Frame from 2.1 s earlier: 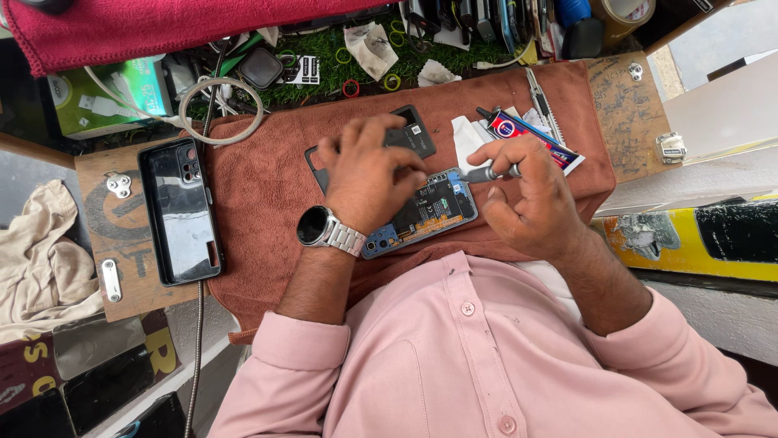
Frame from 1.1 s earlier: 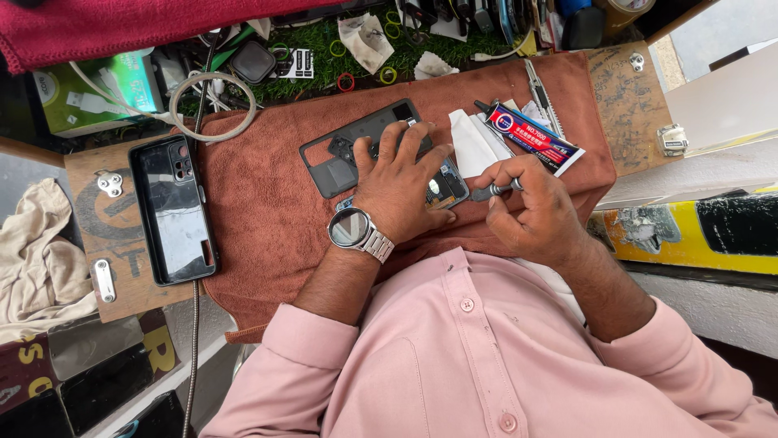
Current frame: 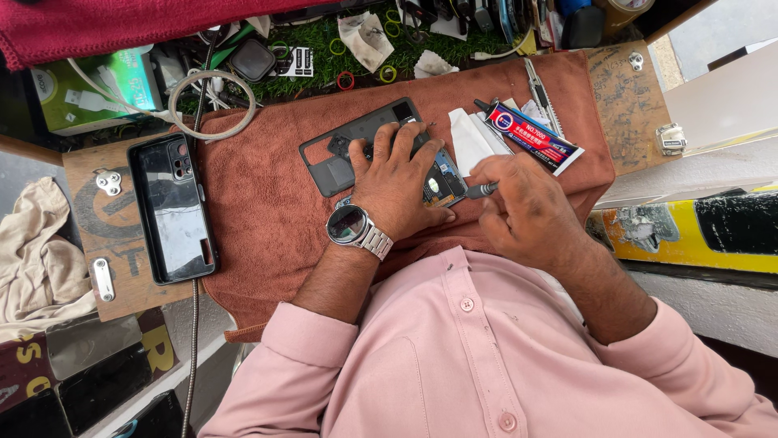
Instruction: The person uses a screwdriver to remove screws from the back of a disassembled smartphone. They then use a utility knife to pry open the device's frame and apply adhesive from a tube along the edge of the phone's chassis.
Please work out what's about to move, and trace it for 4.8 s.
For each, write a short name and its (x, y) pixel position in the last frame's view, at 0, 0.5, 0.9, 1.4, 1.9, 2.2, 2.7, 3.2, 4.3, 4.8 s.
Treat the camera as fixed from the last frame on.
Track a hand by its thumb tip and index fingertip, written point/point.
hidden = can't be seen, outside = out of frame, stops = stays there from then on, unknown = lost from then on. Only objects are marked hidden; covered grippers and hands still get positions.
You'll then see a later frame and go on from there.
blue-framed smartphone: (407, 198) (406, 200) (408, 199) (406, 202) (422, 309) (422, 309) (417, 304) (405, 255) (381, 191) (415, 204)
grey precision screwdriver: (486, 190) (483, 191) (485, 193) (485, 194) (502, 248) (497, 264) (528, 159) stops
silver utility knife: (542, 97) (542, 97) (542, 97) (542, 97) (542, 97) (542, 97) (542, 97) (542, 97) (529, 106) (622, 85)
left hand: (449, 227)/(438, 144) (449, 229)/(437, 145) (449, 229)/(438, 145) (453, 230)/(451, 155) (413, 267)/(407, 258) (408, 271)/(399, 257) (432, 334)/(425, 259) (415, 264)/(406, 263) (291, 115)/(446, 116) (323, 116)/(487, 131)
right hand: (487, 197)/(485, 175) (487, 202)/(489, 186) (491, 202)/(487, 186) (511, 211)/(496, 191) (491, 257)/(502, 246) (491, 278)/(496, 273) (489, 279)/(483, 276) (479, 258)/(483, 251) (522, 117)/(538, 109) (604, 81)/(635, 72)

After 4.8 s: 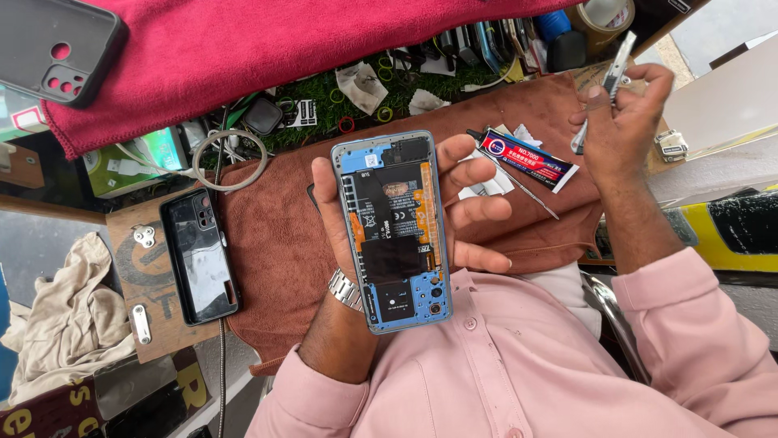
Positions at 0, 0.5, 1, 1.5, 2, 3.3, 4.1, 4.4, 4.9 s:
blue-framed smartphone: (393, 231) (399, 224) (443, 209) (400, 205) (399, 195) (411, 156) stops
silver utility knife: (604, 92) (620, 134) (586, 170) (575, 204) (525, 236) (556, 247) (540, 253) (532, 263) (545, 243)
left hand: (312, 159)/(460, 156) (332, 155)/(454, 151) (441, 173)/(433, 157) (351, 140)/(389, 153) (353, 141)/(352, 140) (424, 158)/(371, 115) (420, 156)/(367, 114) stops
right hand: (591, 89)/(620, 77) (608, 128)/(583, 111) (592, 155)/(533, 142) (563, 189)/(517, 172) (484, 236)/(479, 201) (510, 225)/(516, 206) (495, 234)/(503, 215) (486, 240)/(499, 222) (497, 230)/(502, 214)

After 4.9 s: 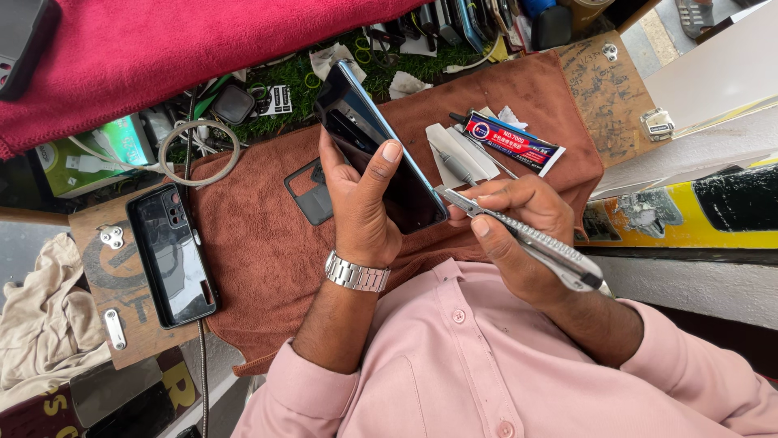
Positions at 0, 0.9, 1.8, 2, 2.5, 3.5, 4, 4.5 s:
blue-framed smartphone: (382, 147) (382, 147) (401, 171) (408, 176) (407, 176) (401, 166) (398, 164) (395, 153)
silver utility knife: (523, 237) (519, 198) (511, 210) (516, 212) (516, 222) (605, 192) (635, 194) (552, 242)
left hand: (393, 147)/(338, 110) (393, 146)/(346, 108) (430, 168)/(377, 128) (437, 173)/(387, 133) (435, 172)/(388, 132) (421, 160)/(380, 128) (415, 155)/(381, 124) (401, 151)/(373, 110)
right hand: (477, 222)/(482, 205) (503, 184)/(489, 181) (490, 193)/(498, 183) (496, 201)/(499, 191) (508, 212)/(501, 201) (597, 179)/(596, 181) (627, 178)/(615, 173) (494, 223)/(504, 200)

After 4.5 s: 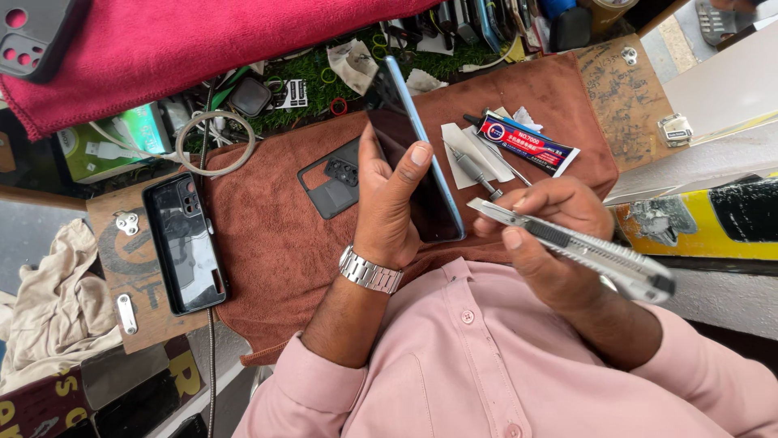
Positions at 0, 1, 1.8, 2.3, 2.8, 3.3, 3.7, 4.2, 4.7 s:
blue-framed smartphone: (416, 151) (405, 148) (421, 152) (413, 174) (410, 222) (397, 217) stops
silver utility knife: (574, 248) (545, 275) (557, 228) (476, 188) (464, 189) stops
red and blue adhesive tube: (529, 144) (529, 144) (529, 144) (529, 144) (530, 145) (536, 130) (525, 157) (459, 215) (454, 219)
small black tube cap: (470, 119) (470, 119) (470, 119) (470, 119) (470, 119) (533, 111) (606, 102) (558, 151) (513, 196)
left hand: (424, 149)/(395, 106) (426, 150)/(372, 105) (439, 162)/(394, 98) (423, 178)/(422, 133) (435, 250)/(424, 176) (415, 245)/(416, 171) (444, 251)/(432, 160) (487, 235)/(471, 204) (484, 244)/(467, 211)
right hand: (513, 226)/(524, 204) (487, 244)/(499, 221) (474, 209)/(484, 195) (482, 179)/(462, 154) (480, 139)/(489, 114) (511, 121)/(518, 114) (595, 103)/(600, 111) (514, 181)/(516, 205) (512, 203)/(511, 173)

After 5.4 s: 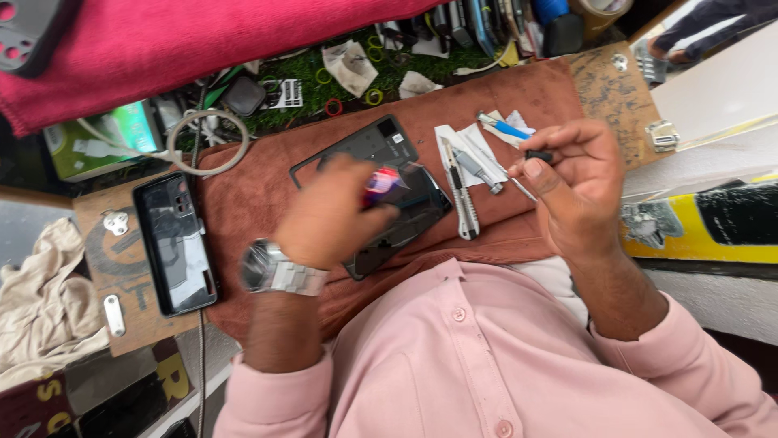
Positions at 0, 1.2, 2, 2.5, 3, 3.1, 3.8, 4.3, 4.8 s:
blue-framed smartphone: (391, 221) (388, 220) (409, 171) (406, 172) (416, 178) (420, 179) (421, 183) (402, 189) (409, 211)
red and blue adhesive tube: (359, 191) (267, 211) stops
small black tube cap: (539, 156) (516, 177) (473, 215) (464, 222) (469, 231) (471, 233) (467, 240) (481, 217) (492, 197)
left hand: (389, 214)/(370, 183) (410, 239)/(410, 169) (420, 149)/(388, 122) (427, 152)/(380, 120) (450, 168)/(390, 116) (454, 171)/(395, 115) (453, 173)/(403, 119) (439, 173)/(353, 128) (436, 237)/(423, 153)
right hand: (530, 167)/(552, 143) (522, 163)/(519, 154) (482, 221)/(473, 204) (468, 231)/(463, 213) (491, 226)/(443, 189) (489, 231)/(440, 188) (483, 238)/(433, 203) (464, 227)/(466, 221) (489, 195)/(493, 194)

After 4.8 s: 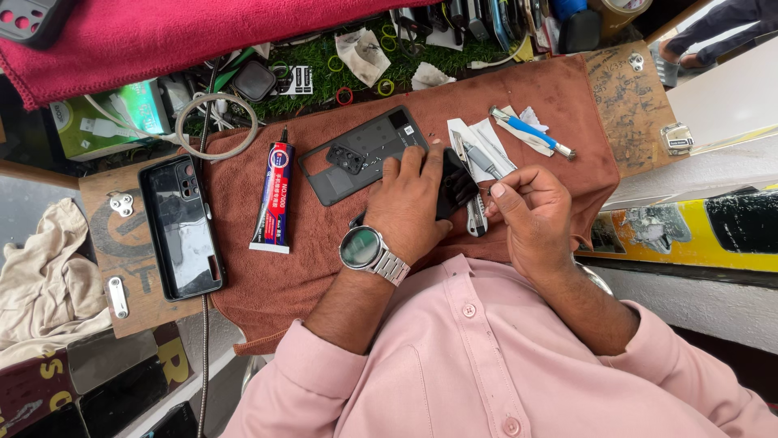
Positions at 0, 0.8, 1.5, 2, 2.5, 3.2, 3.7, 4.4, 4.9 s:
blue-framed smartphone: (416, 202) (414, 198) (414, 198) (414, 198) (414, 198) (414, 198) (414, 198) (418, 194) (403, 141)
red and blue adhesive tube: (275, 197) (348, 148) (440, 195) (436, 195) (421, 208) (409, 212) (267, 202) stops
small black tube cap: (502, 191) (494, 176) (531, 165) (522, 165) (476, 196) (350, 160) (279, 140) stops
left hand: (442, 230)/(434, 143) (368, 166)/(355, 130) (467, 223)/(465, 170) (464, 222)/(457, 173) (447, 227)/(448, 194) (431, 219)/(428, 188) (313, 168)/(269, 128) (441, 222)/(406, 159) (426, 145)/(385, 115)
right hand: (499, 189)/(502, 188) (507, 180)/(496, 168) (545, 173)/(537, 148) (531, 171)/(526, 149) (479, 198)/(478, 196) (464, 192)/(471, 210) (466, 191)/(466, 177) (479, 181)/(481, 170) (463, 205)/(460, 203)

